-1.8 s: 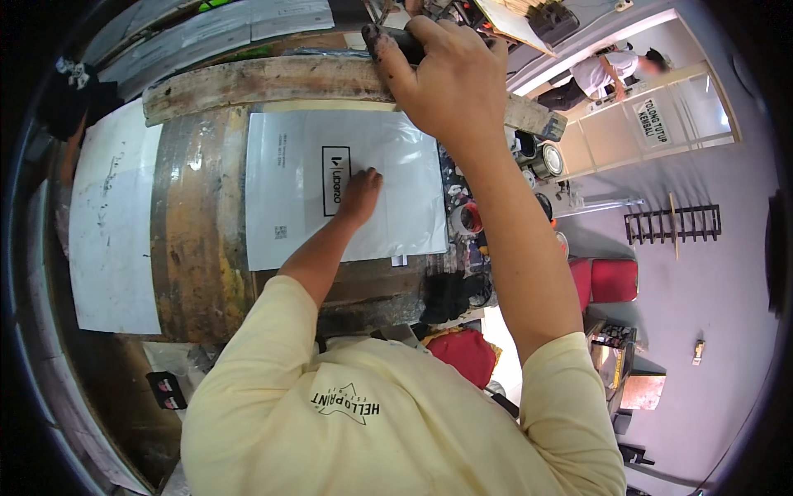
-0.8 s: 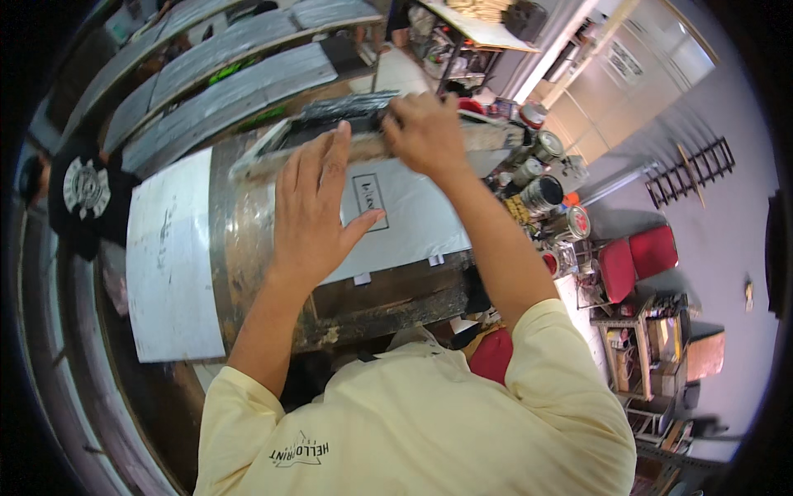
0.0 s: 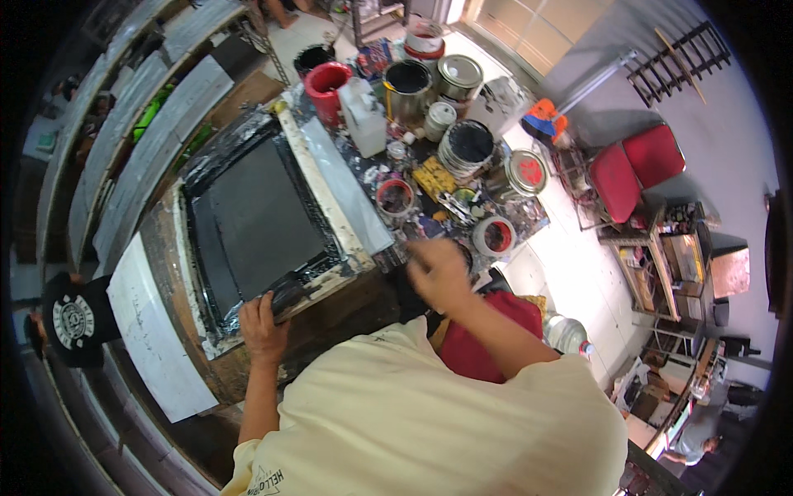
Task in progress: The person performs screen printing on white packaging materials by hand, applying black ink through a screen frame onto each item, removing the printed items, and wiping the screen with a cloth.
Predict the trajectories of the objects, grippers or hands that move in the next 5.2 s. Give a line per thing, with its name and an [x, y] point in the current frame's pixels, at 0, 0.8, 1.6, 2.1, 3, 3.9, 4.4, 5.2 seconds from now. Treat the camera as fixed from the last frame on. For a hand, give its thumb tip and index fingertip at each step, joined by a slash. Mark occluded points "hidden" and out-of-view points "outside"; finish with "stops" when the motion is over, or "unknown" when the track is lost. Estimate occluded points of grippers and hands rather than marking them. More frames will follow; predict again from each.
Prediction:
wooden screen printing frame: [258, 221] [259, 226] [239, 232] [244, 231] [244, 230] [241, 232] [240, 233] [254, 224]
small ink-soaked rag: [456, 254] [472, 255] [283, 192] [301, 188] [323, 208] [273, 160] [282, 149] [304, 221]
left hand: [284, 318]/[269, 291] [283, 321]/[270, 295] [296, 313]/[291, 298] [299, 315]/[293, 299] [301, 313]/[295, 299] [297, 309]/[292, 297] [297, 312]/[291, 298] [293, 316]/[285, 294]
right hand: [413, 262]/[411, 247] [471, 259]/[473, 248] [293, 185]/[289, 185] [309, 183]/[306, 187] [332, 206]/[331, 205] [281, 154]/[275, 158] [290, 149]/[285, 152] [310, 219]/[311, 219]

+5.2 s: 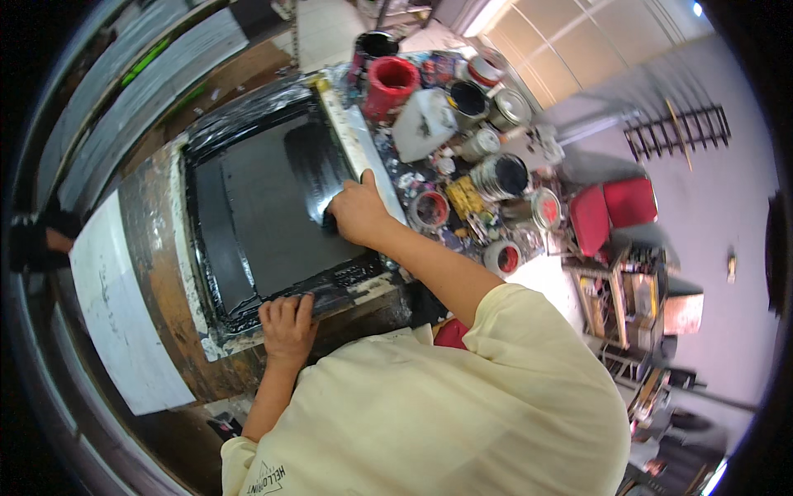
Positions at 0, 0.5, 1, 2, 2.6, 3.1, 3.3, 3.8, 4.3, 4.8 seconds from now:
wooden screen printing frame: [279, 211] [293, 216] [295, 225] [281, 220] [274, 211] [274, 210] [274, 210] [276, 208] [281, 210] [282, 215]
small black squeegee: [325, 298] [314, 292] [308, 291] [312, 294] stops
small ink-soaked rag: [331, 217] [485, 272] [461, 278] stops
black wiping cloth: [424, 304] [424, 304] [431, 289] hidden hidden hidden hidden hidden hidden [409, 304]
left hand: [311, 319]/[310, 296] [304, 317]/[299, 289] [298, 317]/[294, 288] [303, 328]/[297, 295] [307, 329]/[302, 303] stops
right hand: [341, 216]/[340, 216] [485, 277]/[489, 267] [420, 310]/[425, 283] [331, 264]/[324, 261] [295, 282]/[289, 279] [296, 274]/[291, 270] [294, 269]/[288, 266] [294, 265]/[289, 262] [298, 256]/[292, 252] [404, 269]/[391, 266]

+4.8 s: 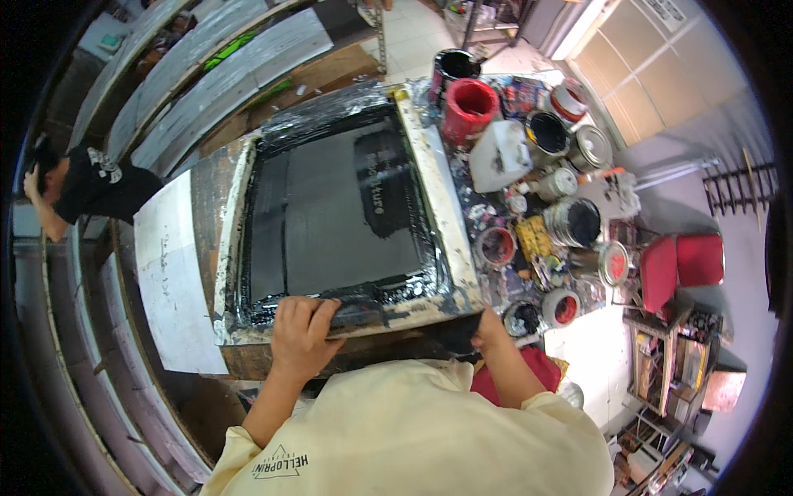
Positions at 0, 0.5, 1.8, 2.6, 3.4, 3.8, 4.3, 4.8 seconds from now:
wooden screen printing frame: [335, 211] [347, 220] [287, 250] [342, 224] [351, 222] [354, 228] stops
small black squeegee: [353, 305] [349, 295] [343, 273] [370, 276] [320, 119] [308, 126] stops
black wiping cloth: [458, 335] [475, 312] [483, 338] stops
left hand: [336, 337]/[336, 304] [333, 324]/[329, 291] [365, 378]/[336, 336] [274, 321]/[291, 312] [276, 335]/[292, 328] stops
right hand: [461, 296]/[449, 291] [470, 333]/[480, 320] [349, 279]/[354, 261] [380, 290]/[375, 267] [338, 124]/[331, 109] [330, 128]/[325, 118] stops

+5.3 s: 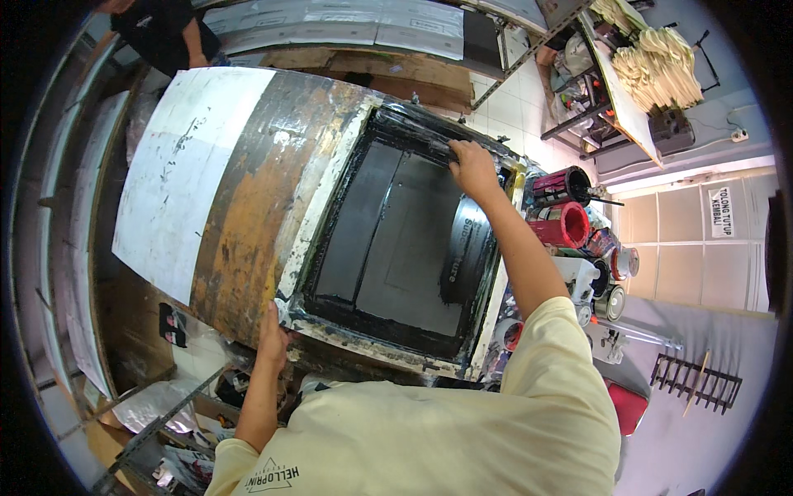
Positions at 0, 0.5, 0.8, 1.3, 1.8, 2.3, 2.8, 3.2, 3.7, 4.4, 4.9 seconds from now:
small black squeegee: [440, 151] [430, 150] [438, 149] [519, 169] [479, 278] [470, 273] [451, 303] [442, 306] [440, 304] [473, 196] [435, 343]
left hand: [268, 302]/[284, 297] [269, 306]/[283, 299] [277, 313]/[279, 300] [300, 338]/[283, 302] [298, 327]/[280, 291] [305, 321]/[287, 285] [306, 315]/[287, 281] [307, 317]/[282, 282] [301, 323]/[278, 287] [291, 333]/[266, 298] [303, 322]/[282, 287]
right hand: [451, 164]/[451, 145] [444, 160]/[440, 146] [447, 164]/[446, 146] [507, 175]/[509, 164] [480, 292]/[487, 272] [478, 286]/[481, 264] [455, 320]/[456, 299] [440, 320]/[439, 302] [437, 321]/[438, 303] [482, 208]/[477, 191] [441, 356]/[439, 336]

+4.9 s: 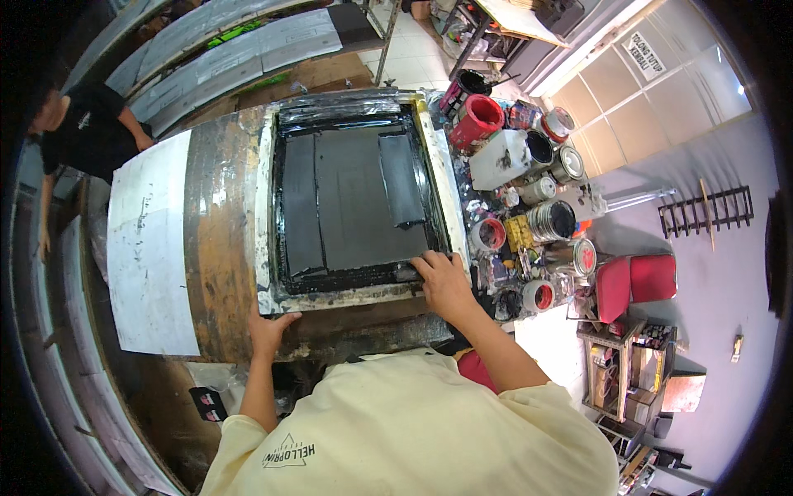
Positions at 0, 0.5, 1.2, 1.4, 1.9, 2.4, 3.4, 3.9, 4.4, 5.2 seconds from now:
wooden screen printing frame: [354, 198] [345, 179] [326, 158] [317, 154] [309, 159] [328, 166] [351, 208] [351, 203] [353, 205] [351, 214]
small black squeegee: [414, 269] [435, 189] [448, 136] [448, 127] [439, 136] [447, 156] [388, 127] [402, 214] [409, 246] [389, 139]
white printed mailer bag: hidden [363, 271] [360, 233] [357, 239] [290, 258] [183, 167] stops
left hand: [296, 312]/[267, 292] [242, 248]/[213, 226] [335, 299]/[292, 276] [329, 264]/[298, 245] [207, 294]/[195, 285] [238, 246]/[220, 218] [294, 329]/[260, 307] [294, 319]/[262, 301] [299, 316]/[264, 302] [298, 329]/[260, 314]
right hand: [426, 280]/[415, 261] [427, 197]/[448, 181] [426, 141]/[453, 126] [435, 134]/[460, 123] [418, 145]/[446, 126] [430, 165]/[457, 129] [401, 130]/[390, 121] [412, 214]/[400, 205] [418, 256]/[407, 241] [401, 144]/[390, 136]

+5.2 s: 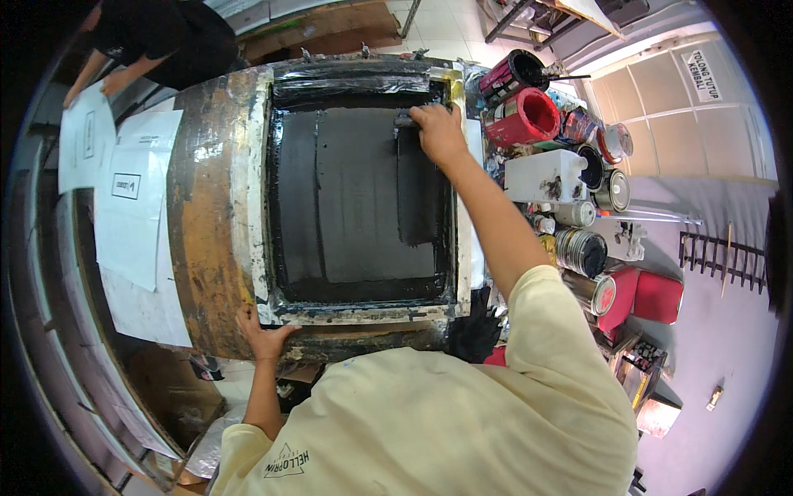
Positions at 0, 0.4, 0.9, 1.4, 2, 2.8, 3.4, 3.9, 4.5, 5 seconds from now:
wooden screen printing frame: [359, 198] [363, 195] [335, 237] [312, 213] [283, 202] [292, 198] [310, 179] [319, 173] [288, 199] [340, 247]
small black squeegee: [411, 119] [424, 287] [466, 250] [498, 212] [518, 203] [508, 202] [523, 203] [536, 212] [507, 206] [463, 265]
white printed mailer bag: [364, 398] [364, 398] [364, 398] [365, 264] [355, 257] [350, 255] [253, 240] [228, 263] [209, 297] [209, 297]
left hand: [295, 325]/[256, 307] [293, 320]/[264, 298] [247, 286]/[199, 261] [334, 302]/[287, 274] [285, 274]/[274, 273] [232, 258]/[234, 261] [146, 262]/[150, 262] [144, 292]/[137, 305] [261, 288]/[223, 243] [299, 317]/[270, 274]
right hand: [426, 128]/[413, 116] [438, 297]/[428, 275] [452, 260]/[488, 231] [469, 224]/[512, 185] [494, 209]/[527, 168] [481, 212]/[523, 174] [504, 211]/[538, 168] [530, 216]/[545, 176] [483, 216]/[524, 178] [434, 280]/[482, 244]

